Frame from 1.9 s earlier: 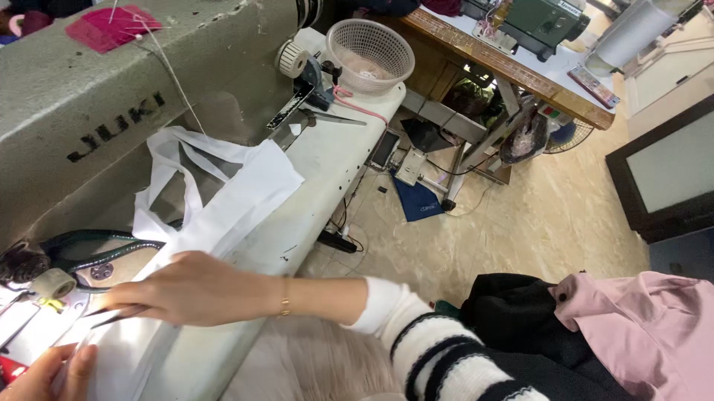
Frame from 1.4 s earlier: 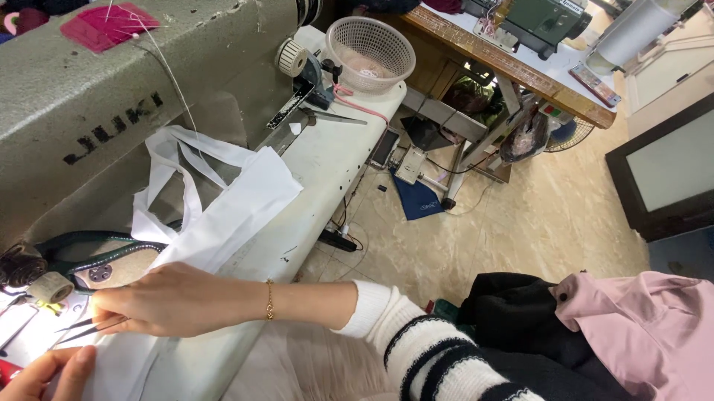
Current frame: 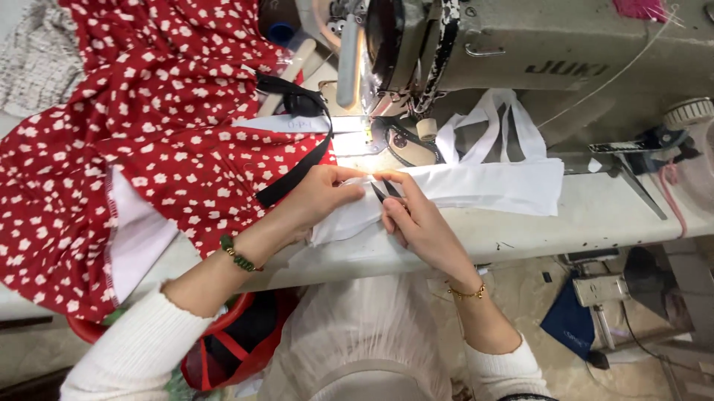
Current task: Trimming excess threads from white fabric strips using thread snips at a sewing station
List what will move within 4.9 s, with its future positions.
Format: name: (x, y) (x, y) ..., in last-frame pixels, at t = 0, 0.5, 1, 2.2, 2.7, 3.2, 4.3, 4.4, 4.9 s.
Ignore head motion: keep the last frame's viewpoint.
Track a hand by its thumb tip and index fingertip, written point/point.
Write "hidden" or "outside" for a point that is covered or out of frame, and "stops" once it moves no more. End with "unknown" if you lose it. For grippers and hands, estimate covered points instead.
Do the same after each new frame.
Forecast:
wide white fabric strip: (430, 187) (432, 189) (426, 191) hidden hidden hidden (393, 167) (403, 168) (424, 181)
black metal thread snips: (389, 194) (393, 199) (390, 200) hidden hidden hidden (347, 173) (358, 172) (382, 174)

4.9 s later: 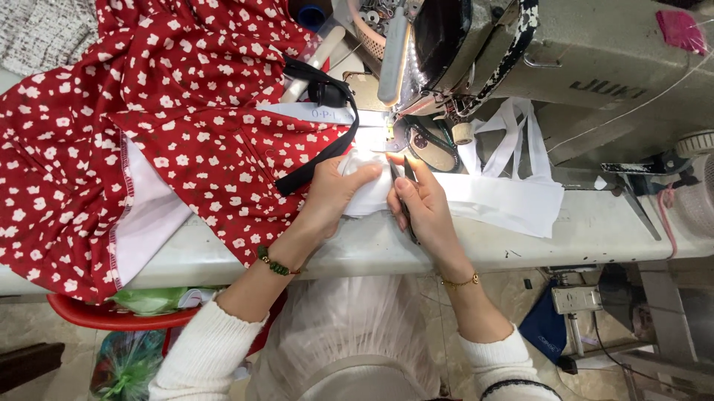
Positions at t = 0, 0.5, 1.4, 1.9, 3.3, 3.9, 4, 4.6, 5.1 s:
wide white fabric strip: (448, 196) (455, 202) (467, 200) (434, 185) (403, 166) stops
black metal thread snips: (405, 184) (414, 182) (420, 190) hidden (528, 181) (396, 199) stops
left hand: (384, 170)/(374, 172) (378, 178)/(367, 180) (371, 173)/(371, 155) (388, 186)/(394, 201) (373, 182)/(382, 183) (377, 192)/(371, 189) (375, 191)/(369, 188) (379, 190)/(374, 190) (380, 191)/(375, 188)
right hand: (401, 179)/(391, 157) (380, 184)/(396, 169) (397, 181)/(402, 178) (397, 194)/(391, 183) (524, 168)/(523, 160) (397, 204)/(382, 184) stops

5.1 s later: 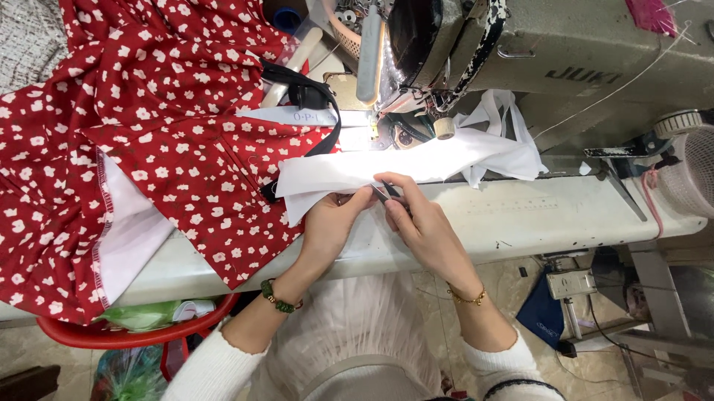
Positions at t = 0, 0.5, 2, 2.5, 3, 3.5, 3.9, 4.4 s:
wide white fabric strip: (398, 165) (398, 167) (410, 199) (399, 208) (387, 206) (389, 206) (402, 200) (417, 193)
black metal thread snips: (390, 194) (423, 195) hidden (457, 212) (425, 211) (461, 180) (438, 224) (467, 173)
left hand: (376, 187)/(371, 185) (375, 190)/(376, 188) (386, 215)/(395, 217) (359, 213)/(369, 219) (377, 202)/(359, 214) (351, 215)/(362, 237) (388, 214)/(404, 197) (384, 184)/(385, 184)
right hand: (392, 201)/(379, 180) (423, 186)/(411, 164) (387, 230)/(385, 226) (434, 203)/(427, 189) (394, 213)/(401, 215) (441, 177)/(444, 180) (426, 212)/(416, 212) (454, 183)/(458, 174)

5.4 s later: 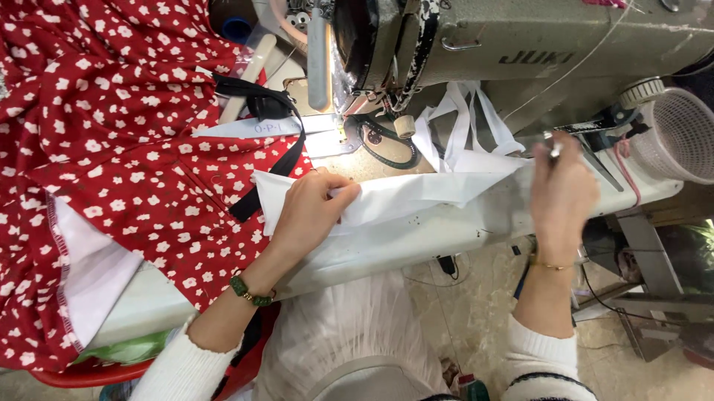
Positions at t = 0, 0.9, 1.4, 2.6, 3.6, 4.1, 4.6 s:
wide white fabric strip: (390, 195) (382, 197) (377, 191) (374, 191) (386, 190) stops
black metal thread snips: (551, 150) (497, 174) (484, 162) (371, 192) stops
left hand: (354, 187)/(334, 212) (338, 184)/(341, 185) (356, 177)/(352, 177) (342, 182)/(328, 154) (351, 187)/(331, 159) stops
right hand: (540, 147)/(556, 141) (481, 185)/(479, 178) (470, 174)/(469, 139) (369, 197)/(361, 177) (368, 201)/(357, 182) (366, 198)/(358, 177) (370, 195)/(360, 179)

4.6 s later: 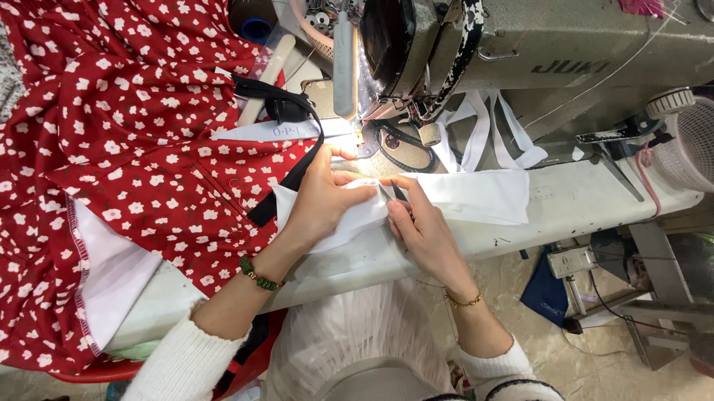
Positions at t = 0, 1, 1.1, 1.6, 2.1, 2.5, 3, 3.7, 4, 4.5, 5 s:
wide white fabric strip: (411, 196) (401, 197) (401, 196) (405, 199) (414, 199) (410, 203) (402, 189) (392, 185) stops
black metal thread snips: (397, 198) (416, 191) (416, 187) (409, 200) (566, 161) (531, 177) (474, 181) (388, 221) (385, 221) stops
left hand: (370, 190)/(348, 161) (374, 192)/(352, 160) (375, 193)/(353, 160) (385, 198)/(361, 164) (380, 201)/(369, 169) (382, 188)/(371, 196) (357, 209)/(355, 201) (348, 203)/(337, 221) (344, 205)/(337, 223) (348, 205)/(339, 223) (352, 204)/(341, 224)
right hand: (394, 202)/(383, 184) (384, 198)/(394, 187) (384, 196)/(396, 190) (391, 186)/(397, 197) (541, 151)/(549, 164) (515, 167)/(510, 161) (469, 193)/(469, 169) (387, 230)/(375, 223) (383, 230)/(372, 228) stops

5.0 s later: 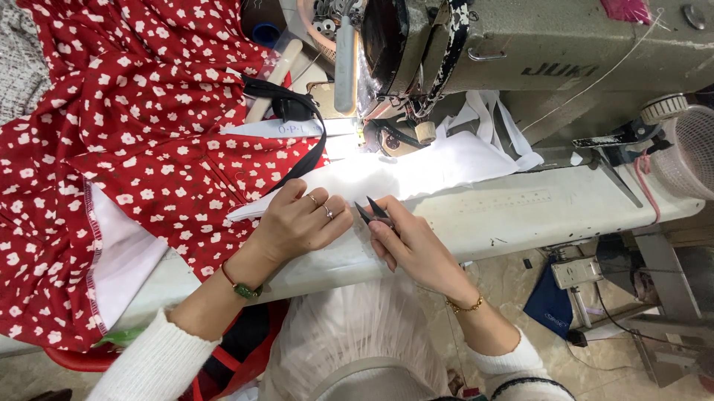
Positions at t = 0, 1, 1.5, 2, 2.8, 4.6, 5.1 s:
wide white fabric strip: (385, 178) (384, 174) (386, 180) (381, 212) (377, 222) (369, 233) (367, 232)
black metal thread snips: (374, 214) (394, 200) (422, 212) (449, 205) (525, 196) (532, 196) (573, 196)
left hand: (344, 195)/(335, 215) (338, 200)/(335, 220) (374, 200)/(373, 198) (369, 227)/(365, 224) (358, 242)/(365, 233) (409, 343)/(397, 332) unknown
right hand: (375, 224)/(365, 224) (358, 199)/(365, 198) (389, 209)/(395, 213) (431, 201)/(432, 204) (508, 186)/(513, 186) (502, 190)/(504, 184) (559, 193)/(562, 196)

